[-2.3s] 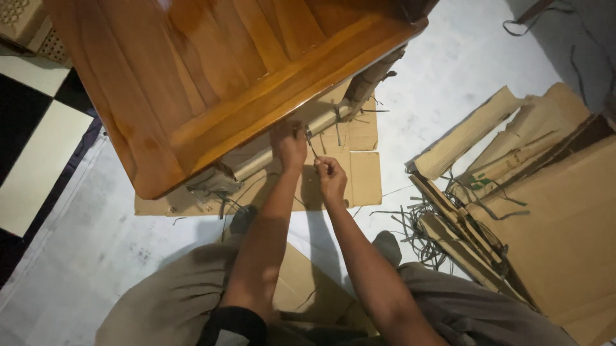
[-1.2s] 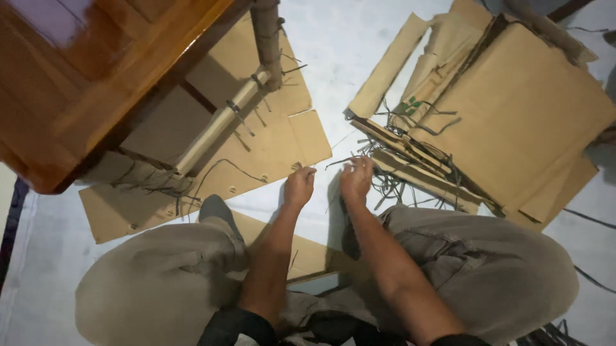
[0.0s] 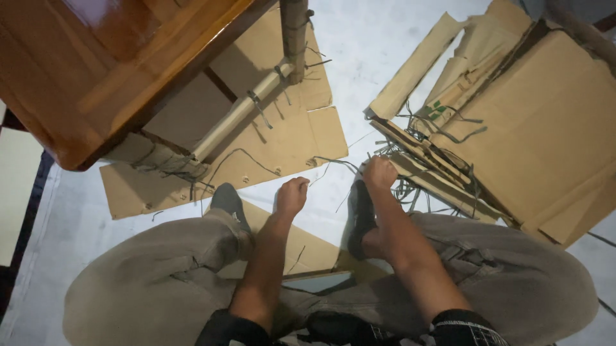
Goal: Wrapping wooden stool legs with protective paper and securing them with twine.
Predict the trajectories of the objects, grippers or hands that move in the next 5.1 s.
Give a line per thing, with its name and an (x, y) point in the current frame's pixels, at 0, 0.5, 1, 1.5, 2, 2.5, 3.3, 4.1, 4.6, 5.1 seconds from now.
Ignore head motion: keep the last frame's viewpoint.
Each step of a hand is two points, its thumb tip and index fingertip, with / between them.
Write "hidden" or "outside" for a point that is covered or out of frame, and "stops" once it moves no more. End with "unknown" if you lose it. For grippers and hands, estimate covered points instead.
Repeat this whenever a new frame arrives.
dark twine strip: hidden hidden (367, 162) (338, 139) (316, 138) (295, 140) (273, 144) (234, 136) (242, 138) (235, 129)
dark twine strip: hidden hidden hidden (336, 129) (294, 123) (274, 120) (243, 131) stops
left hand: (304, 186)/(308, 183) (314, 171)/(317, 166) (324, 179)/(328, 174) (334, 154)/(331, 144) (303, 135)/(306, 134) (287, 130)/(291, 129) (227, 125)/(222, 112) (223, 110)/(226, 128) (238, 132)/(236, 128) (227, 123)/(222, 118)
right hand: (375, 165)/(375, 166) (356, 148)/(356, 148) (370, 171)/(373, 165) (343, 135)/(341, 133) (334, 122)/(332, 119) (301, 140)/(300, 136) (281, 150)/(285, 155) (239, 130)/(239, 131) (240, 131)/(239, 130) (245, 131)/(244, 139)

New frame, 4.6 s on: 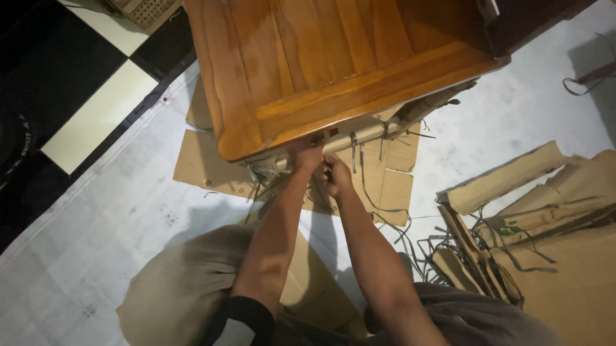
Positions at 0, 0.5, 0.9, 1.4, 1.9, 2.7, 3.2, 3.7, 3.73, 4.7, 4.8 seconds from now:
dark twine strip: (322, 161) (325, 154) (319, 147) (325, 145) (325, 159) (329, 155) stops
left hand: (320, 154)/(318, 148) (319, 145)/(318, 138) (317, 153)/(312, 162) (323, 150)/(318, 144) (327, 149)/(319, 157) (328, 140)/(323, 142) (325, 150)/(324, 145) stops
right hand: (327, 157)/(327, 156) (334, 161)/(329, 168) (323, 134)/(324, 134) (356, 139)/(338, 139) (325, 160)/(329, 154) (332, 164)/(333, 163) (331, 162)/(328, 159) (335, 156)/(334, 153) stops

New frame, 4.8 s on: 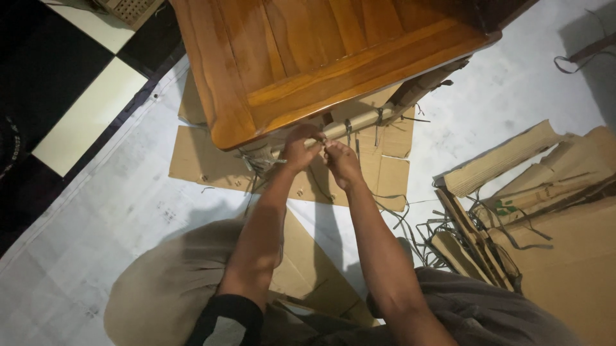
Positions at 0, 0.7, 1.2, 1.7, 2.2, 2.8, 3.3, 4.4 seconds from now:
left hand: (319, 143)/(319, 137) (308, 136)/(307, 133) (305, 127)/(304, 123) (319, 136)/(318, 136) (316, 143)/(319, 132) (316, 143)/(316, 139) (319, 139)/(318, 133) (319, 134)/(318, 136)

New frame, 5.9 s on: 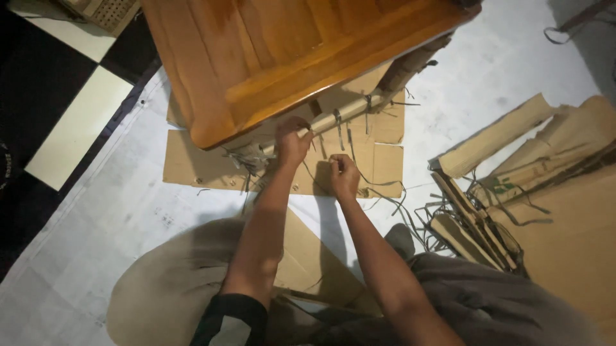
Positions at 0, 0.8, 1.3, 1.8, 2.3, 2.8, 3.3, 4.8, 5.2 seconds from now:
dark twine strip: (352, 151) (357, 169) (307, 182) (293, 165) (293, 162) (292, 159) (274, 161) (280, 147) (283, 145)
left hand: (312, 133)/(308, 127) (289, 156)/(287, 144) (284, 154)/(282, 138) (286, 148)/(286, 144) (298, 152)/(287, 146) (289, 148)/(281, 150) (281, 167)/(281, 153) (291, 158)/(287, 156) (294, 161)/(285, 146)
right hand: (333, 161)/(332, 158) (357, 202)/(358, 183) (317, 188)/(319, 177) (294, 163)/(293, 161) (295, 157)/(289, 155) (292, 159)/(286, 159) (289, 159)/(289, 162) (295, 144)/(289, 150) (288, 148)/(287, 152)

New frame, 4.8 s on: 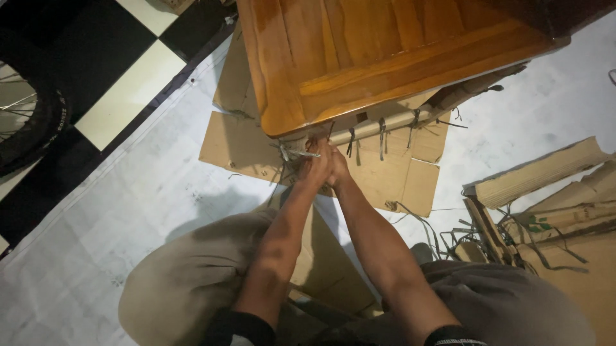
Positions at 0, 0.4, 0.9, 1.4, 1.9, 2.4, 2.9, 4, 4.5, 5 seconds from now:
dark twine strip: (329, 135) (329, 134) (332, 145) (332, 144) (331, 147) (333, 141) (332, 143) (326, 144) (325, 147) (325, 149)
right hand: (336, 136)/(328, 142) (327, 139)/(325, 143) (331, 153)/(331, 157) (329, 162)/(329, 164) (330, 154)/(332, 147) (331, 144)/(345, 133) (335, 144)/(348, 128) (330, 147)/(327, 147) stops

